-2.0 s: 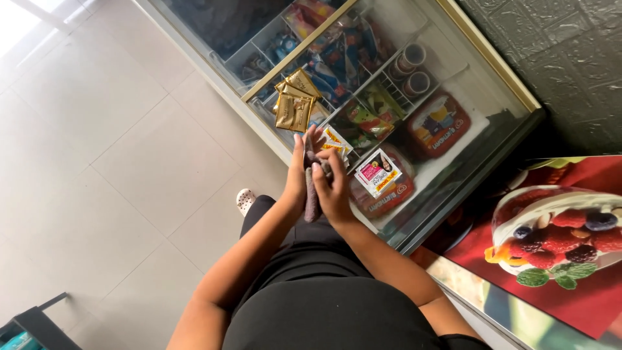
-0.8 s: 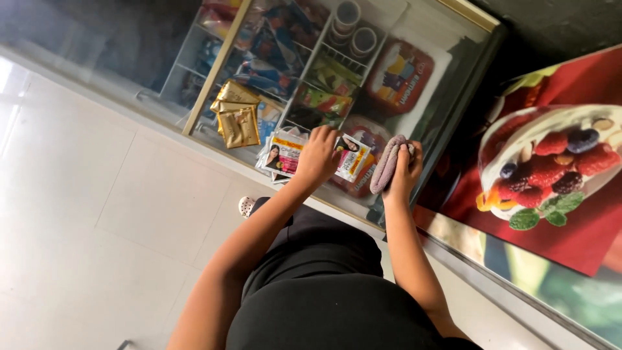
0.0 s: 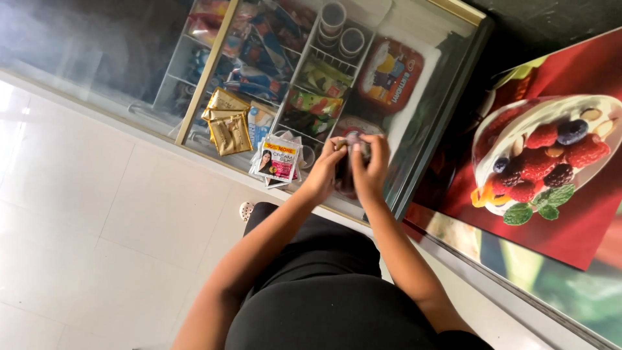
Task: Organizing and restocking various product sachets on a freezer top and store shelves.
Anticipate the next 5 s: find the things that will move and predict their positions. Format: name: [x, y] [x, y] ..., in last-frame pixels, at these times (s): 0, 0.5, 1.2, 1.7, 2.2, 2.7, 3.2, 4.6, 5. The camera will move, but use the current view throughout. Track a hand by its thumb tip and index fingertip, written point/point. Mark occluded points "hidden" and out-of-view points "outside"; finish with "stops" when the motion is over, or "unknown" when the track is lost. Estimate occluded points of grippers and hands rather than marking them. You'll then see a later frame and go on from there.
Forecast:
mauve cloth: [349, 160] [288, 160] [173, 217] [185, 235] [233, 222] [203, 240] [215, 243] [382, 179] [380, 179]
white and pink sachet: hidden hidden hidden hidden [204, 214] [186, 218] [183, 209] [270, 158] [270, 158]
white and pink sachet: hidden [341, 158] [341, 158] [341, 158] [341, 158] [341, 158] [341, 158] [341, 158] [355, 168]
left hand: [343, 149]/[347, 140] [271, 139]/[268, 121] [179, 225]/[160, 204] [173, 230]/[173, 210] [186, 224]/[169, 209] [165, 229]/[160, 199] [168, 223]/[165, 193] [342, 164]/[352, 141] [358, 171]/[354, 149]
right hand: [364, 142]/[366, 142] [279, 141]/[280, 145] [163, 207]/[172, 208] [169, 227]/[177, 217] [195, 190]/[190, 197] [174, 216]/[175, 210] [191, 217]/[192, 214] [394, 160]/[393, 158] [393, 158]/[394, 159]

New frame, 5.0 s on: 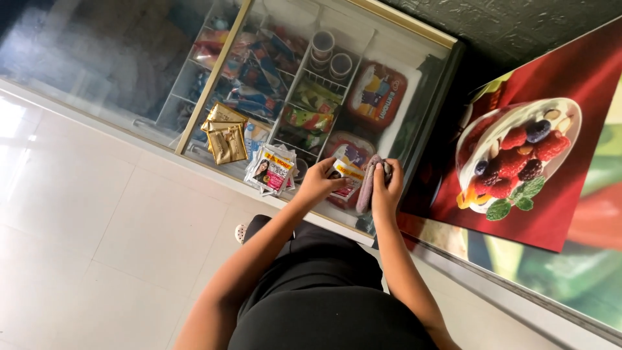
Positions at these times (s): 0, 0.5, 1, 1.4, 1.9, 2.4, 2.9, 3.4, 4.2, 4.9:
mauve cloth: [368, 185] [304, 175] [272, 181] [262, 216] [282, 186] [262, 211] [264, 226] [314, 175] [333, 158] [333, 158]
white and pink sachet: [346, 178] [311, 173] [273, 167] [239, 163] [260, 190] [258, 203] [243, 192] [270, 165] hidden hidden
left hand: [348, 180]/[344, 160] [301, 159]/[316, 166] [257, 167]/[246, 148] [233, 171]/[238, 156] [240, 190]/[245, 181] [226, 181]/[243, 159] [221, 179]/[237, 163] [253, 158]/[240, 148] [274, 184]/[250, 165] [283, 182]/[268, 164]
right hand: [379, 165]/[381, 166] [307, 150]/[310, 148] [261, 163]/[262, 163] [243, 190]/[249, 187] [269, 165]/[271, 165] [252, 187]/[251, 185] [253, 199]/[256, 195] [306, 161]/[311, 155] [290, 186]/[304, 163] [292, 180]/[297, 157]

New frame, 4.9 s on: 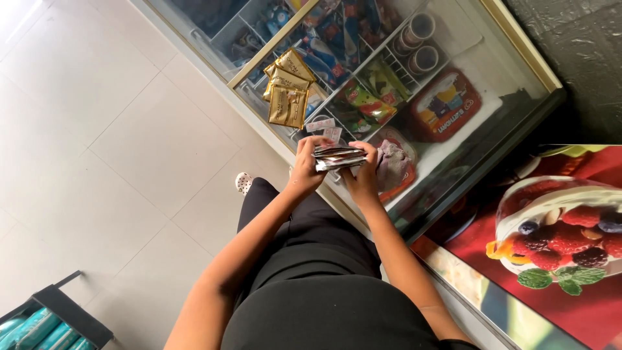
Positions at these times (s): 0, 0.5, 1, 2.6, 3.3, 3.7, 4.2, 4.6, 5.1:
stack of gold sachets: [289, 89] [289, 89] [289, 89] [289, 89] [293, 104] [288, 102] [288, 101] [285, 89] [275, 87]
stack of white and pink sachets: [338, 157] [335, 143] [338, 140] [340, 131] stops
left hand: [332, 165]/[327, 142] [330, 156]/[317, 125] [326, 155]/[324, 131] [274, 80]/[267, 55] [286, 94]/[294, 65] [274, 75]/[281, 62] [264, 77]/[268, 66] [272, 62]/[277, 60] [257, 54]/[267, 36]
right hand: [338, 165]/[355, 145] [341, 152]/[355, 130] [337, 150]/[354, 123] unknown

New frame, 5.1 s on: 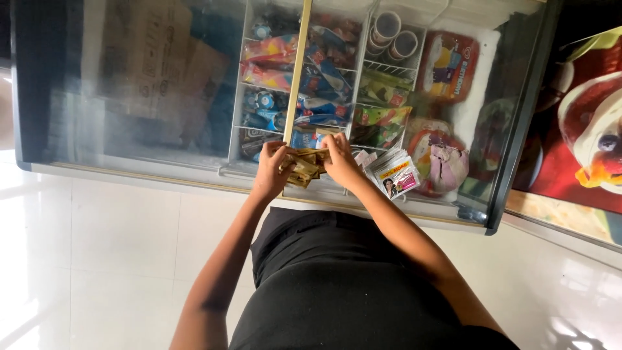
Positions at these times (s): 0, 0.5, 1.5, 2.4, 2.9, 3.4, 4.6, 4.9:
stack of gold sachets: [306, 164] [325, 167] [389, 210] outside outside outside outside outside
left hand: [292, 167]/[293, 151] [317, 170]/[314, 151] [377, 207]/[381, 197] outside outside outside outside outside
right hand: [327, 161]/[324, 147] [332, 176]/[333, 160] [400, 224]/[408, 215] outside outside outside outside outside

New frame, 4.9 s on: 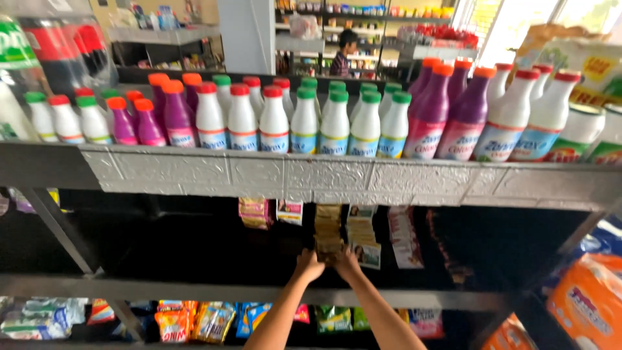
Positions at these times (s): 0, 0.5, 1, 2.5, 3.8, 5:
left hand: [326, 261]/[320, 246] [327, 262]/[317, 249] [317, 265]/[317, 254] outside unknown
right hand: [329, 258]/[332, 247] [329, 260]/[332, 247] [331, 263]/[334, 263] outside unknown

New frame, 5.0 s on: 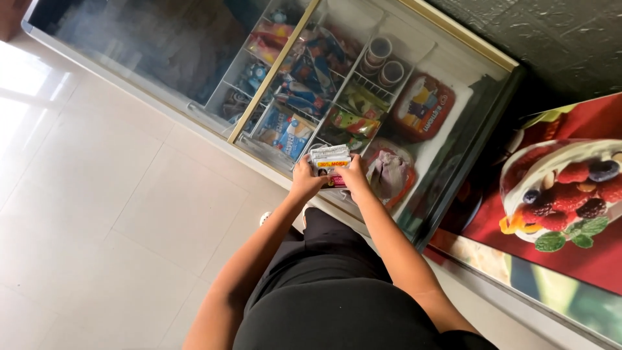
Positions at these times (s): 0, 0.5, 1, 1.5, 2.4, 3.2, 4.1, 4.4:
stack of white and pink sachets: [330, 165] [328, 169] [304, 177] [203, 325] outside outside outside outside
left hand: [329, 177]/[306, 156] [319, 179]/[313, 156] [294, 191]/[289, 170] [216, 323]/[197, 326] outside outside outside outside
right hand: [334, 169]/[347, 155] [330, 177]/[340, 159] [309, 180]/[311, 169] [221, 304]/[206, 294] outside outside outside outside

